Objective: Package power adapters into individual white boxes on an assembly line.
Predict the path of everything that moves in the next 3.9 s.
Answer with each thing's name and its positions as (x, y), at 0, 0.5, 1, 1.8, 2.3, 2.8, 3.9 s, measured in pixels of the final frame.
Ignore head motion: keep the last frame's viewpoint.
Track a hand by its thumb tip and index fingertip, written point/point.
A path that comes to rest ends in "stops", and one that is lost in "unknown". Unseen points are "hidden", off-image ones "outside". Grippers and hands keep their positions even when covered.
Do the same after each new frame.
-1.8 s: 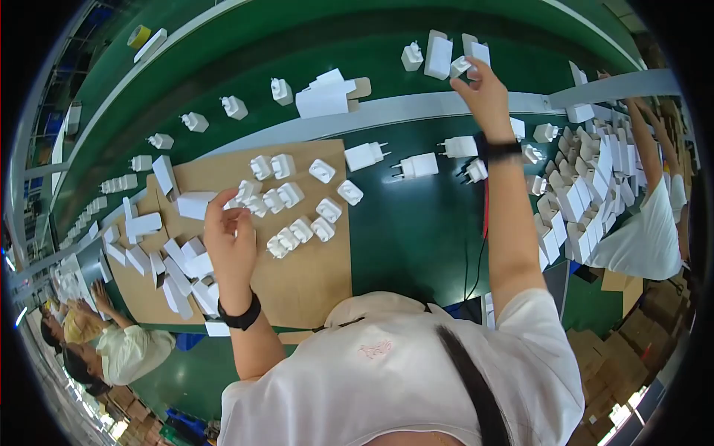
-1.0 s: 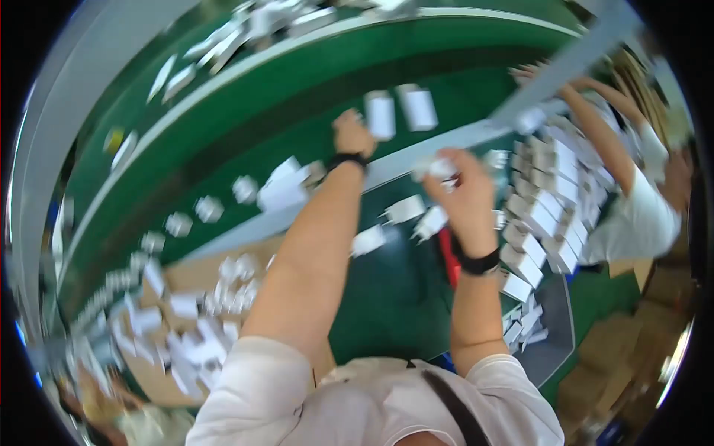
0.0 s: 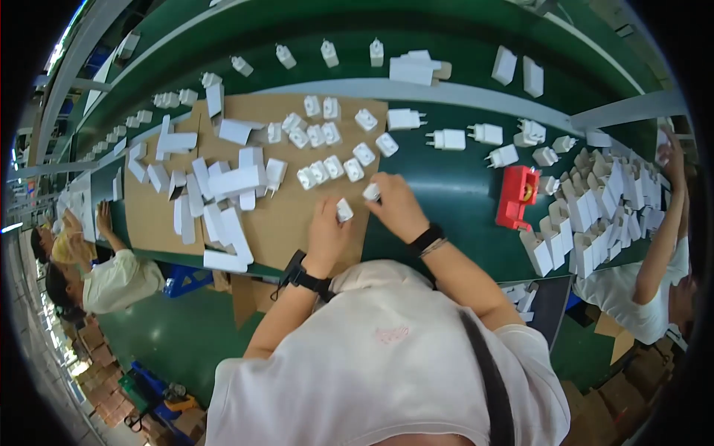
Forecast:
white cardboard box: (414, 69) (414, 69) (429, 68) (472, 191) (555, 204) hidden hidden
white power adapter: hidden hidden hidden (331, 209) (331, 229) (325, 220) (284, 208)
white power adapter: (376, 52) (376, 52) (376, 52) (376, 52) (376, 52) (376, 52) (317, 236)
left hand: (350, 220)/(342, 198) (296, 211)/(276, 189) (283, 202)/(266, 182) (320, 196)/(333, 192) (315, 209)/(331, 208) (329, 219)/(333, 210) (302, 207)/(284, 201)
right hand: (370, 204)/(374, 181) (448, 85)/(452, 55) (443, 88)/(438, 56) (461, 208)/(491, 182) (550, 218)/(574, 202) (490, 36)/(499, 5) (324, 245)/(314, 230)

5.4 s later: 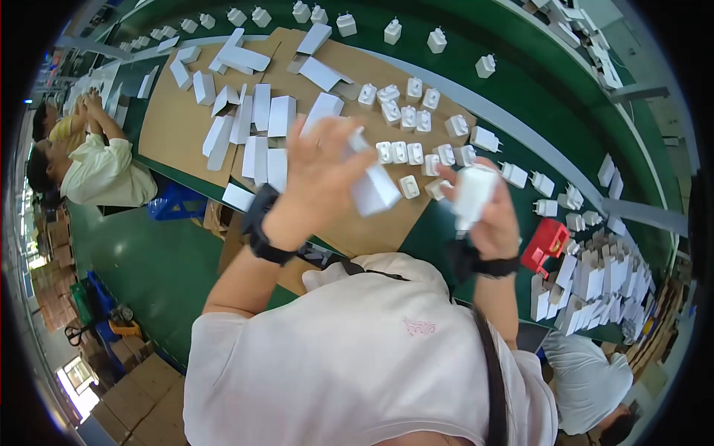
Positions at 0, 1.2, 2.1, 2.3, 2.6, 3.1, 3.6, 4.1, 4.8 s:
white power adapter: (473, 195) (543, 239) (509, 219) (506, 235) hidden hidden hidden hidden hidden
white cardboard box: (371, 182) (441, 226) (463, 215) (473, 220) (472, 231) (456, 234) (461, 229) (458, 218) (577, 135)
left hand: (354, 169)/(369, 157) (442, 262)/(443, 208) (471, 239)/(481, 198) (474, 243)/(486, 202) (488, 241)/(496, 197) (477, 241)/(477, 209) (484, 248)/(483, 213) (493, 235)/(499, 202) (294, 111)/(280, 91)
right hand: (488, 207)/(472, 156) (535, 268)/(573, 237) (515, 236)/(522, 227) (503, 255)/(519, 235) (490, 250)/(511, 221) (500, 240)/(498, 221) (503, 235)/(501, 221) (502, 237)/(501, 219) (555, 93)/(562, 87)

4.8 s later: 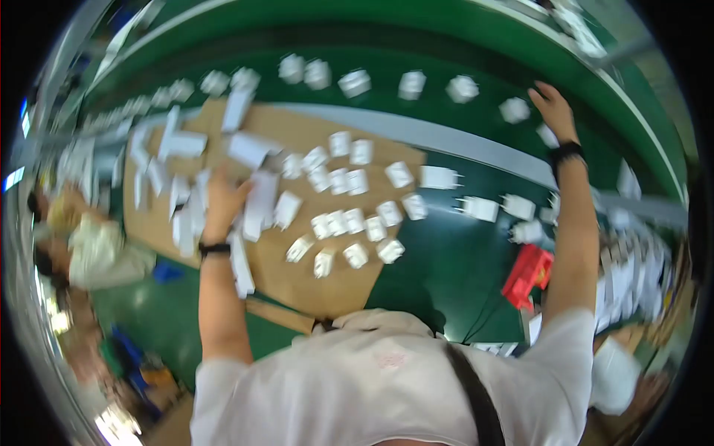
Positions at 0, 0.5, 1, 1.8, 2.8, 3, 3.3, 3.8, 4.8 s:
white power adapter: (514, 109) (563, 110) (467, 271) (446, 325) hidden hidden hidden hidden hidden
white cardboard box: (260, 203) (264, 182) (341, 293) (375, 310) (418, 278) (418, 278) (420, 281) (420, 278) (574, 147)
left hand: (246, 185)/(230, 166) (272, 189)/(252, 163) (322, 295)/(301, 238) (370, 311)/(343, 320) (425, 316)/(408, 255) (427, 319)/(414, 260) (425, 322)/(410, 269) (422, 323)/(410, 276) (224, 213)/(202, 198)
right hand: (534, 95)/(543, 84) (574, 107)/(575, 96) (496, 270)/(483, 238) (435, 346)/(470, 336) (435, 295)/(440, 273) (435, 296)/(435, 281) (442, 309)/(442, 284) (452, 304)/(445, 287) (586, 136)/(592, 131)

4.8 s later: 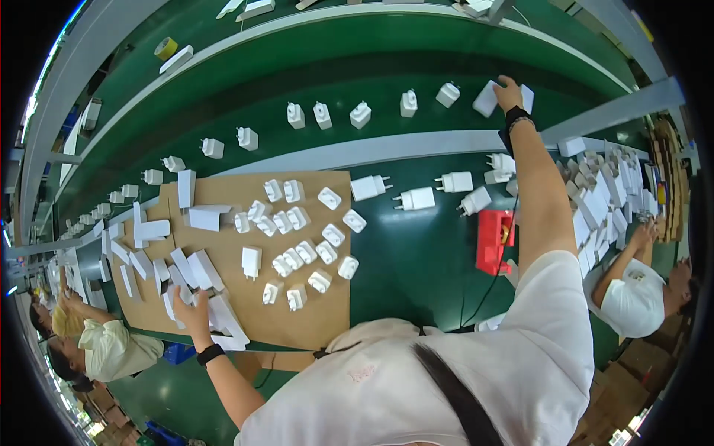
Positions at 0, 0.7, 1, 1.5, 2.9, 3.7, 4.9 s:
white cardboard box: (488, 98) (508, 103) stops
white power adapter: (447, 95) (500, 73) (425, 199) (372, 258) hidden hidden hidden
white cardboard box: (184, 268) (184, 268) (179, 257) (219, 301) (371, 299) (492, 97) (515, 107)
white power adapter: (408, 104) (408, 104) (408, 104) (408, 104) (408, 104) (408, 104) (421, 95)
white power adapter: (360, 115) (360, 115) (360, 115) (360, 115) (360, 115) (360, 115) (400, 94)
pair of white power adapters: (309, 115) (309, 115) (309, 115) (309, 115) (309, 115) (309, 115) (354, 90)
left hand: (200, 292)/(178, 286) (209, 265)/(182, 266) (211, 258)/(187, 252) (201, 307)/(197, 275) (326, 281)/(370, 278) (325, 154)/(306, 130) (358, 111)/(347, 83)
right hand: (488, 82)/(492, 74) (514, 67)/(497, 59) (451, 194)/(431, 176) (397, 252)/(396, 221) (400, 309)/(408, 228) (468, 98)/(463, 68) (413, 107)/(411, 79)

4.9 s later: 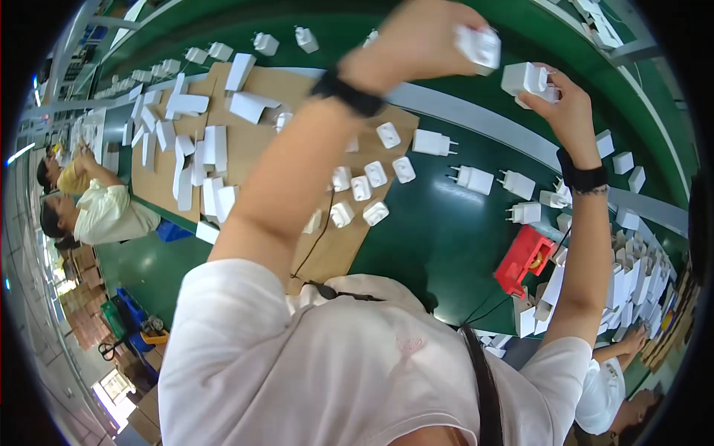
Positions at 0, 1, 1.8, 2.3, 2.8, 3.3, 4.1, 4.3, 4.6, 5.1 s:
white power adapter: (540, 91) (399, 118) (399, 118) (399, 118) (399, 118) (399, 118) hidden hidden hidden hidden
white power adapter: (521, 78) (379, 116) (379, 116) (379, 116) (379, 116) (379, 116) hidden hidden hidden hidden
pair of white power adapters: (477, 47) (257, 141) stops
pair of white power adapters: (356, 42) (356, 42) (430, 59) (427, 56) (316, 261) (331, 246) (325, 252) stops
white power adapter: (306, 40) (306, 40) (365, 43) (383, 46) (280, 268) (304, 251) stops
white power adapter: (266, 43) (266, 43) (266, 43) (266, 43) (266, 43) (266, 43) (336, 52) (327, 27) (168, 45) (175, 87)
white cardboard box: (239, 72) (239, 72) (239, 72) (239, 72) (239, 72) (239, 72) (239, 72) (239, 72) (231, 61) (214, 34)
left hand: (473, 69)/(474, 37) (247, 156)/(244, 118) (364, 57)/(368, 36) (382, 65)/(392, 41) (286, 270)/(287, 246) (307, 259)/(305, 237) (74, 194)/(59, 171) (104, 110)/(98, 93) (254, 62)/(233, 50) (144, 91)/(165, 74)
right hand: (525, 98)/(535, 71) (443, 69)/(455, 45) (417, 66)/(426, 43) (398, 69)/(404, 39) (309, 272)/(294, 246) (335, 269)/(332, 241) (352, 63)/(351, 34) (345, 40)/(349, 25) (276, 13)/(309, 9) (343, 19)/outside

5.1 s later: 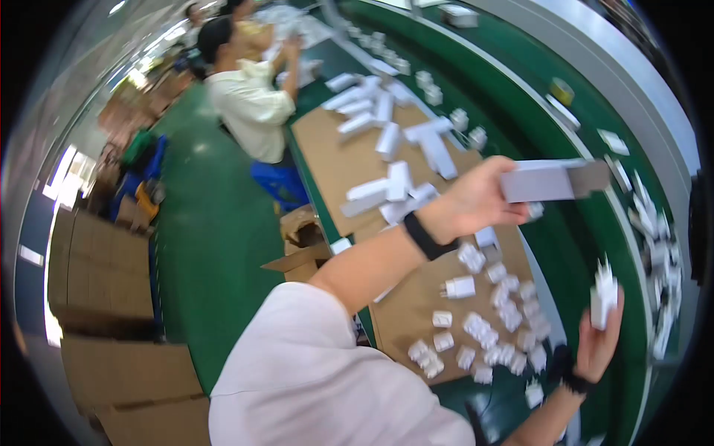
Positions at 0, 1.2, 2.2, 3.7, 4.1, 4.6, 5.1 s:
white cardboard box: (549, 181) (540, 273) (601, 333) (601, 333) (601, 333) (601, 333) hidden
white power adapter: (527, 192) (527, 192) (548, 247) hidden hidden hidden hidden
white cardboard box: (480, 219) (480, 219) (503, 222) (508, 262) (582, 268) (584, 287) hidden
white power adapter: (506, 162) (506, 162) (506, 162) (506, 162) (506, 162) (549, 223) (604, 295)
white cardboard box: (425, 211) (425, 211) (425, 211) (425, 211) (425, 211) (423, 218) (503, 246)
left hand: (510, 162)/(524, 172) (526, 263)/(536, 277) (484, 228)/(492, 206) (505, 292)/(497, 243) (449, 203)/(446, 176) (433, 220)/(434, 196) (473, 222)/(492, 244)
right hand: (615, 303)/(616, 278) (576, 299)/(613, 268) (540, 253)/(551, 239) (533, 290)/(563, 252) (591, 265)/(601, 257) (535, 229)/(550, 207) (587, 311)/(605, 270)

